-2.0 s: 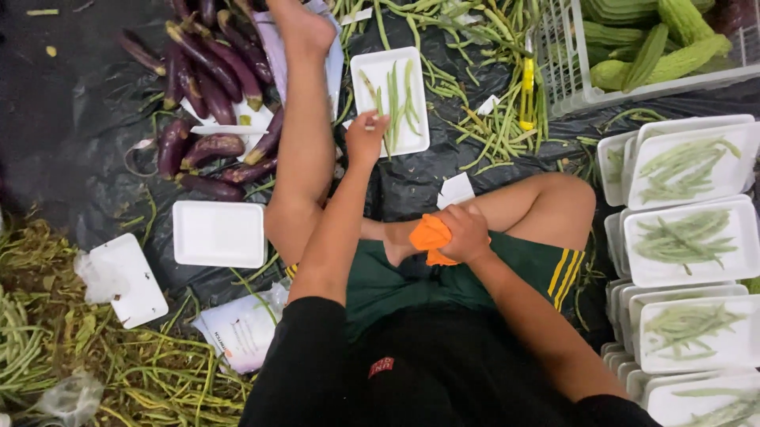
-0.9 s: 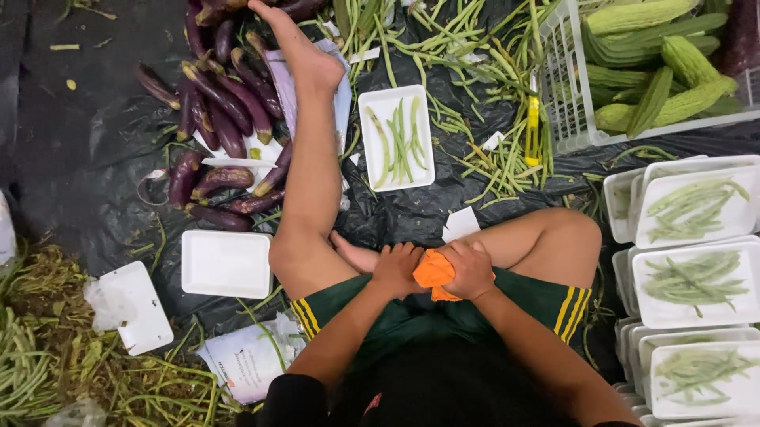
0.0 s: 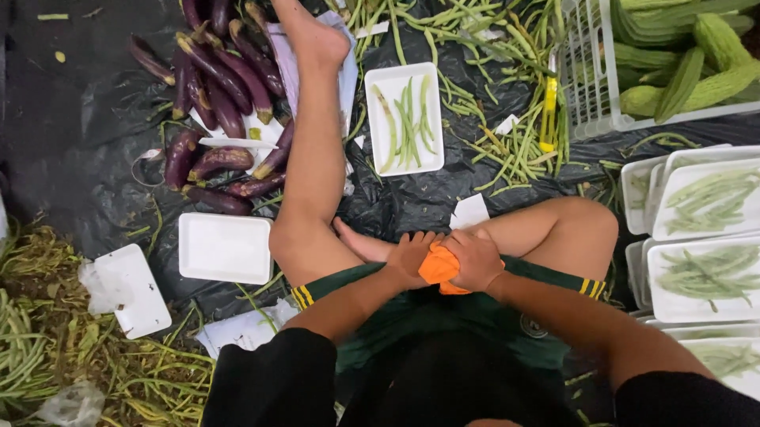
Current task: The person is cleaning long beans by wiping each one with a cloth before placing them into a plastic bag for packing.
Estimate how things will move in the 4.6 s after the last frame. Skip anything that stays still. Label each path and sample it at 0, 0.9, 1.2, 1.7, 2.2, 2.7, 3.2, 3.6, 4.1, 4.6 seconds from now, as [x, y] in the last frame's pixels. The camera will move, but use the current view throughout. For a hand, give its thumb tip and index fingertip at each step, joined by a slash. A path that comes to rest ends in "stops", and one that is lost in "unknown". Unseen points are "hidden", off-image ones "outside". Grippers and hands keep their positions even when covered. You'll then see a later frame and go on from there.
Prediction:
orange cloth: [441, 268] [448, 275] [442, 310] [440, 304] stops
clear plastic bag: hidden hidden hidden [303, 355] [299, 364] [285, 358] [299, 362] [276, 318] [320, 272] [450, 236]
left hand: [443, 278]/[432, 248] [451, 290]/[445, 248] [421, 309]/[420, 281] [307, 364]/[284, 361] [276, 371]/[263, 369] [257, 364]/[261, 357] [294, 343]/[273, 345] [264, 358]/[250, 357] [293, 273]/[290, 258] [422, 239]/[416, 219]
right hand: [444, 269]/[444, 250] [446, 282]/[446, 258] [444, 349]/[431, 302] [277, 354]/[266, 349] [308, 339]/[291, 338] [282, 341]/[278, 343] [291, 344]/[290, 348] [276, 301]/[276, 303] [341, 276]/[334, 258] [481, 228]/[478, 219]

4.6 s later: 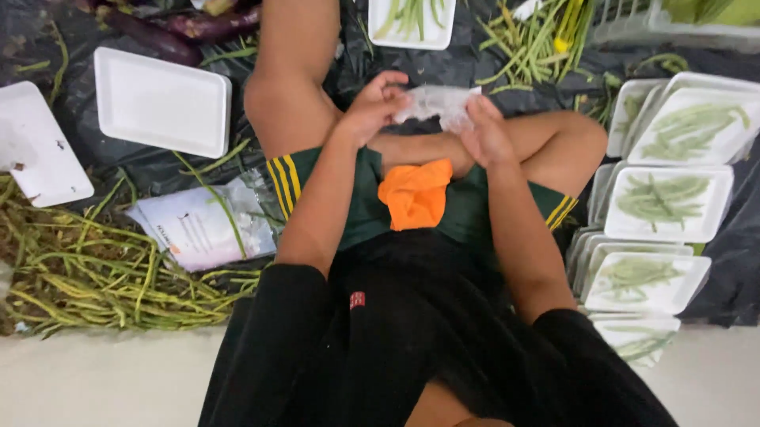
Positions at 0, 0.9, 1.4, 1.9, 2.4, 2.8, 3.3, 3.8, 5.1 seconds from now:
clear plastic bag: [437, 106] [409, 84] [408, 84] [397, 95] [391, 95] [413, 120] [443, 138] [451, 164] [448, 117]
left hand: [408, 101]/[404, 79] [368, 59]/[372, 63] [372, 63]/[371, 37] [382, 69]/[384, 55] [375, 61]/[383, 59] [409, 82]/[428, 78] [394, 91]/[421, 64] [410, 143]/[423, 144] [380, 98]/[325, 75]
right hand: [471, 101]/[469, 93] [446, 108]/[447, 104] [449, 114]/[443, 106] [516, 113]/[513, 97] [507, 103]/[504, 89] [500, 106]/[501, 87] [485, 119]/[468, 122] [538, 128]/[508, 126] [534, 95]/[528, 101]

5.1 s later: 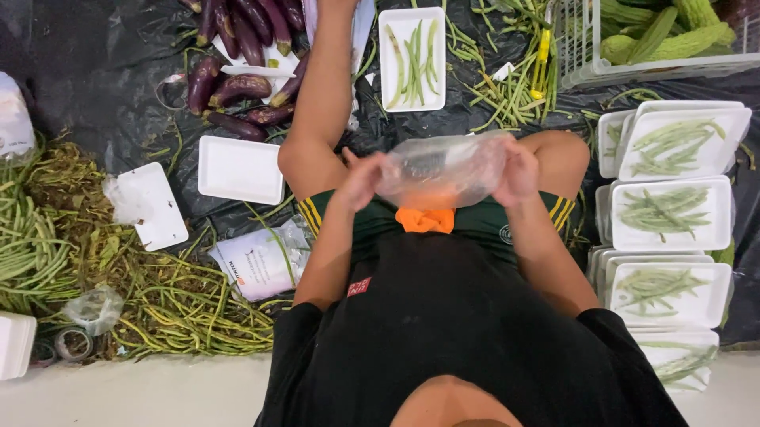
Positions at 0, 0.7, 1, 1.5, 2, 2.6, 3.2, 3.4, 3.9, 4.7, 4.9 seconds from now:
clear plastic bag: [442, 170] [436, 208] [444, 187] [351, 156] [425, 189] [393, 159] [415, 189] [410, 180] [427, 207] [335, 158] [320, 159]
left hand: [386, 163]/[345, 153] [433, 204]/[430, 195] [400, 195]/[408, 191] [342, 161]/[350, 165] [422, 184]/[427, 181] [344, 162]/[360, 154] [376, 174]/[383, 175] [375, 161]/[378, 171] [397, 169]/[393, 187] [314, 154]/[331, 167] [296, 159]/[316, 158]
right hand: [506, 142]/[502, 147] [442, 190]/[437, 194] [493, 148]/[478, 142] [555, 121]/[550, 122] [427, 186]/[429, 181] [527, 137]/[513, 122] [466, 178]/[478, 192] [464, 156]/[449, 163] [443, 173]/[424, 171] [592, 125]/[576, 123] [611, 137]/[597, 132]

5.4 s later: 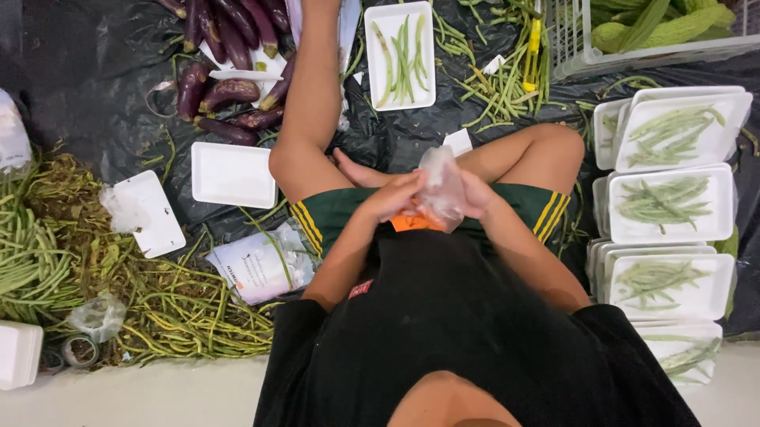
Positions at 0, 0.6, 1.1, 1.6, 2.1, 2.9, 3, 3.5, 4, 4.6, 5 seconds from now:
orange cloth: [414, 221] [414, 221] [414, 221] [414, 221] [414, 221] [431, 192] [430, 197] [428, 203] [421, 206] [429, 207] [436, 219]
clear plastic bag: [439, 187] [426, 198] [421, 147] [339, 125] [412, 120] [431, 139] [431, 139] [431, 139] [431, 139] [389, 149] [399, 130]
left hand: [422, 176]/[431, 177] [401, 169]/[405, 170] [298, 142]/[326, 141] [289, 146]/[320, 128] [372, 149]/[385, 117] [434, 188]/[426, 173] [432, 188]/[425, 181] [423, 187]/[425, 172] [401, 175]/[402, 166] [391, 159]/[395, 159] [403, 147]/[406, 135]
right hand: [455, 154]/[436, 154] [438, 187]/[427, 184] [540, 121]/[511, 142] [520, 128]/[506, 127] [423, 183]/[428, 154] [444, 181]/[433, 174] [444, 181]/[437, 172] [457, 184]/[445, 168] [434, 208]/[422, 203] [441, 207]/[442, 215] [498, 130]/[485, 116]

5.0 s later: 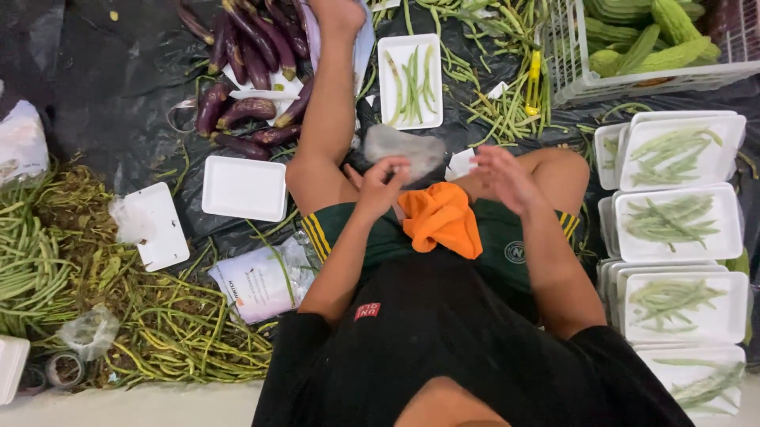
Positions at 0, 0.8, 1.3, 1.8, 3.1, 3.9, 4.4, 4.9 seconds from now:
clear plastic bag: [404, 152] [443, 172] [438, 171] [436, 168] [440, 185] [433, 189] [432, 189] [433, 183]
left hand: [407, 171]/[409, 160] [429, 187]/[424, 175] [406, 154]/[412, 169] [388, 147]/[431, 151] [426, 172]/[440, 176] [418, 168]/[436, 176] [406, 164]/[417, 173] [410, 164]/[424, 175]
right hand: [494, 158]/[482, 146] [462, 163]/[456, 169] [472, 157]/[454, 166] [467, 159]/[453, 170] [465, 172]/[451, 161] [456, 179]/[446, 175] [470, 170]/[458, 177] [468, 168]/[450, 163]

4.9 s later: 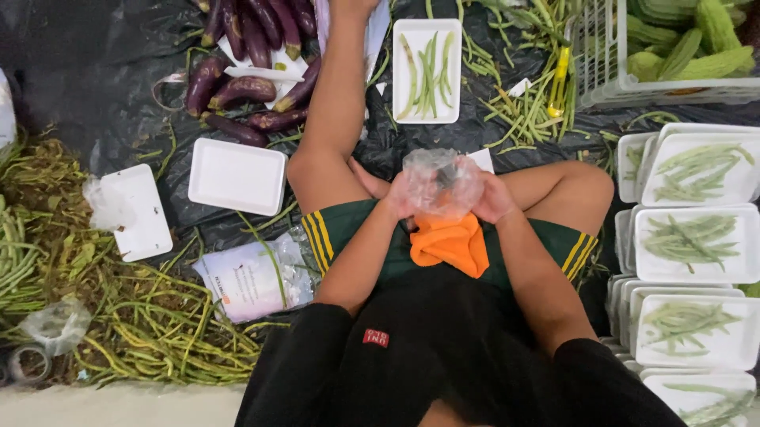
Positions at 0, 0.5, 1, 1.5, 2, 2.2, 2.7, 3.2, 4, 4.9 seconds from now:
clear plastic bag: [441, 183] [439, 182] [439, 183] [448, 185] [445, 195] [445, 207] [445, 191] [446, 204] [437, 234] [451, 250]
left hand: [416, 161]/[430, 173] [419, 170]/[428, 177] [394, 159]/[402, 167] [406, 161]/[414, 167] [420, 183]/[425, 184] [433, 202]/[439, 193] [416, 176]/[419, 177] [431, 192]/[439, 186] [431, 210]/[433, 217] [442, 229]/[441, 237]
right hand: [477, 169]/[459, 163] [478, 172]/[453, 169] [496, 178]/[483, 176] [469, 182]/[465, 171] [470, 164]/[464, 149] [464, 169]/[458, 156] [462, 166]/[455, 156] [456, 177]/[450, 167] [440, 220]/[436, 219] [446, 233]/[444, 237]

